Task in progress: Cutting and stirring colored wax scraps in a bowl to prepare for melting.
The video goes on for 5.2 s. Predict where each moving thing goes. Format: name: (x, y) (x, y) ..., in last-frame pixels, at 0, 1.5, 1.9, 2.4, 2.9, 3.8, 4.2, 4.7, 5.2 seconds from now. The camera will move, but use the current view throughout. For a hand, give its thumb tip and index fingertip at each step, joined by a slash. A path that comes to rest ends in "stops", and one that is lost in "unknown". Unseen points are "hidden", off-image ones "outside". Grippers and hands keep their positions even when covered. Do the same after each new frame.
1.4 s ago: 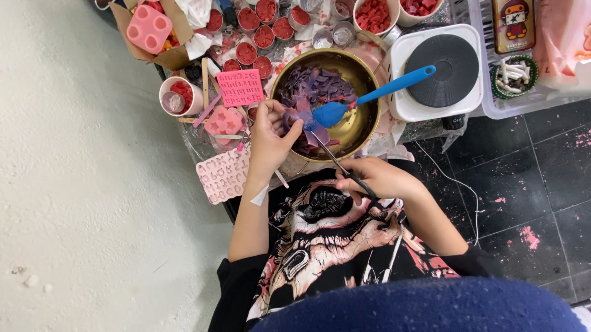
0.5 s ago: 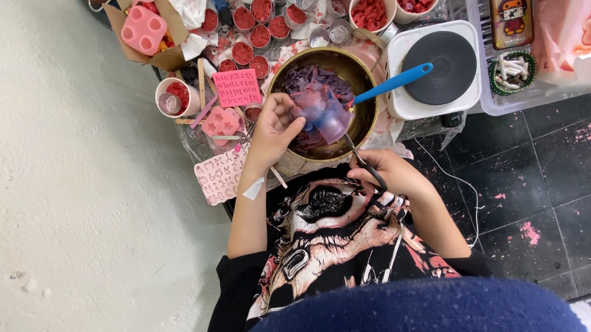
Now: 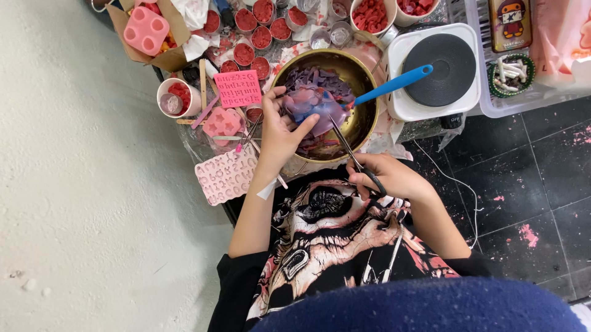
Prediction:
translucent purple wax sheet: (316, 110) (311, 112) (322, 126) (314, 119) (313, 119) (311, 123) stops
left hand: (313, 115)/(285, 88) (292, 112)/(282, 103) (305, 120)/(297, 111) (296, 115)/(286, 105) (298, 116)/(287, 100) (297, 116)/(291, 101) (299, 121)/(296, 106) stops
right hand: (348, 176)/(354, 179) (356, 177)/(353, 175) (351, 173)/(352, 165) (346, 173)/(348, 166) (345, 165)/(351, 164) (336, 167)/(349, 168) (343, 175)/(346, 168) (343, 184)/(342, 169) (338, 169)/(349, 171)

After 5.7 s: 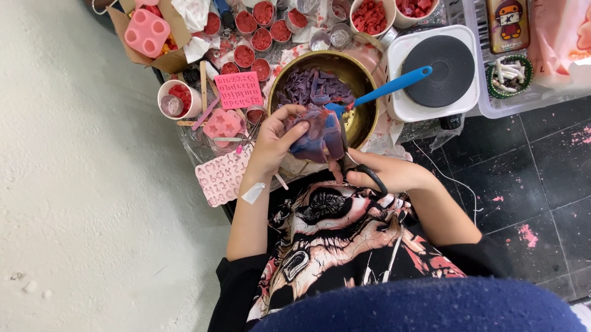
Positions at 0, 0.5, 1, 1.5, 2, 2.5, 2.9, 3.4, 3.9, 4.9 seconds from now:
black-handled scissors: (349, 160) (350, 150) (356, 146) (348, 155) (340, 157) (341, 155) (342, 159) (333, 158) (338, 156) (340, 160)
translucent purple wax sheet: (317, 134) (314, 125) (312, 123) (318, 133) (307, 129) (306, 128) (302, 128) (305, 127) (301, 128) (311, 128)
left hand: (304, 124)/(305, 111) (300, 117)/(298, 105) (298, 115)/(298, 102) (310, 129)/(309, 111) (300, 122)/(295, 108) (298, 121)/(294, 107) (290, 119)/(289, 104) (299, 125)/(295, 108) (295, 120)/(290, 107) (309, 125)/(305, 110)
right hand: (347, 178)/(330, 166) (336, 166)/(348, 167) (342, 165)/(356, 164) (341, 169)/(336, 168) (325, 171)/(327, 162) (326, 170)/(329, 166) (332, 183)/(342, 171) (321, 189)/(333, 160) (324, 174)/(334, 157) (324, 183)/(331, 153)

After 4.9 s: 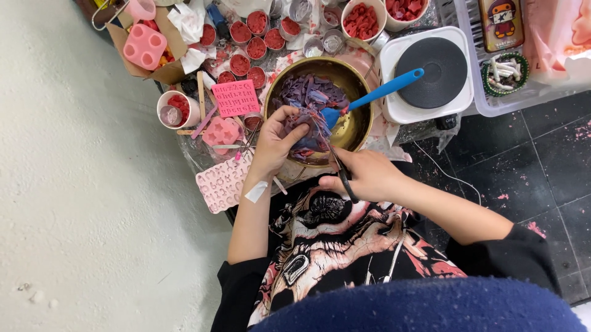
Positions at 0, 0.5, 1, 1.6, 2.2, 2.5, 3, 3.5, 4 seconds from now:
left hand: (305, 128)/(301, 114) (301, 124)/(297, 111) (298, 122)/(295, 106) (300, 124)/(296, 114) (303, 126)/(299, 118) (306, 127)/(303, 120) (307, 125)/(303, 118) (292, 117)/(288, 106) (291, 117)/(288, 110)
right hand: (322, 185)/(328, 155) (320, 173)/(324, 158) (323, 187)/(335, 171) (318, 173)/(333, 171) (322, 175)/(338, 176) (331, 183)/(331, 175) (321, 170)/(332, 178) (332, 182)/(339, 175) (332, 171)/(338, 175)

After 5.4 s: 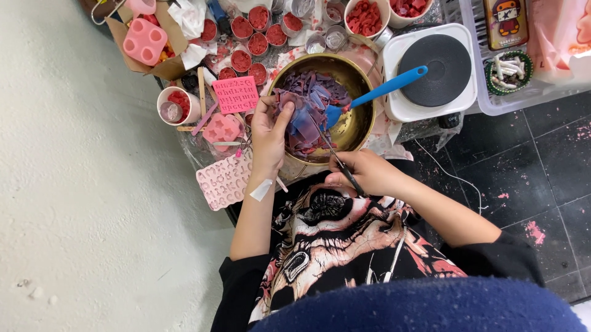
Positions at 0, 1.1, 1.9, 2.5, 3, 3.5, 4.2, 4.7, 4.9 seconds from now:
translucent purple wax sheet: (300, 116) (303, 117) (300, 97) (310, 107) (304, 101) (313, 115) stops
left hand: (290, 106)/(284, 101) (300, 117)/(291, 107) (278, 97)/(284, 82) (300, 108)/(293, 102) (294, 106)/(287, 99) (307, 115)/(299, 107) (313, 120)/(303, 114) (310, 116)/(298, 110) (306, 116)/(295, 108)
right hand: (326, 181)/(341, 179) (330, 163)/(333, 169) (331, 190)/(318, 183) (324, 172)/(331, 172) (339, 173)/(327, 178) (341, 173)/(326, 170) (335, 175)/(325, 170) (336, 164)/(328, 172) (338, 170)/(326, 173)

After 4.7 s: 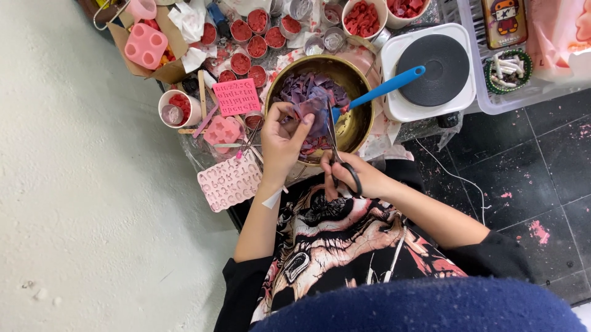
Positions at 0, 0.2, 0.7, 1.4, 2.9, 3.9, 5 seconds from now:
right hand: (336, 166)/(328, 173) (338, 171)/(327, 174) (329, 164)/(332, 170) (328, 172)/(333, 178) (328, 169)/(331, 173) (328, 179)/(334, 180) (337, 175)/(331, 175)

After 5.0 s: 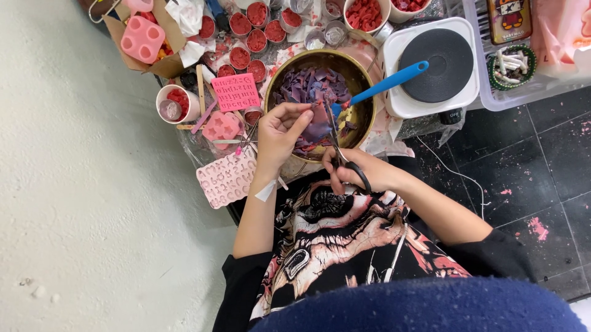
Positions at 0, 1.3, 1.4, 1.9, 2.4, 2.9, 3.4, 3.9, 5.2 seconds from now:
translucent purple wax sheet: (317, 120) (312, 115) (313, 115) (307, 114) (311, 109) (320, 120) (313, 107) (313, 105) hidden
left hand: (309, 116)/(308, 106) (302, 111)/(297, 105) (302, 112)/(298, 107) (301, 110)/(298, 108) (299, 104)/(294, 101) (313, 109)/(306, 112) (311, 112)/(304, 111) (306, 113)/(301, 101) (327, 120)/(321, 104)
right hand: (339, 172)/(332, 171) (335, 168)/(330, 170) (335, 172)/(328, 172) (330, 167)/(328, 171) (335, 183)/(321, 177) (334, 181)/(322, 173) (324, 166)/(328, 171) (338, 173)/(328, 175) (350, 164)/(323, 180)

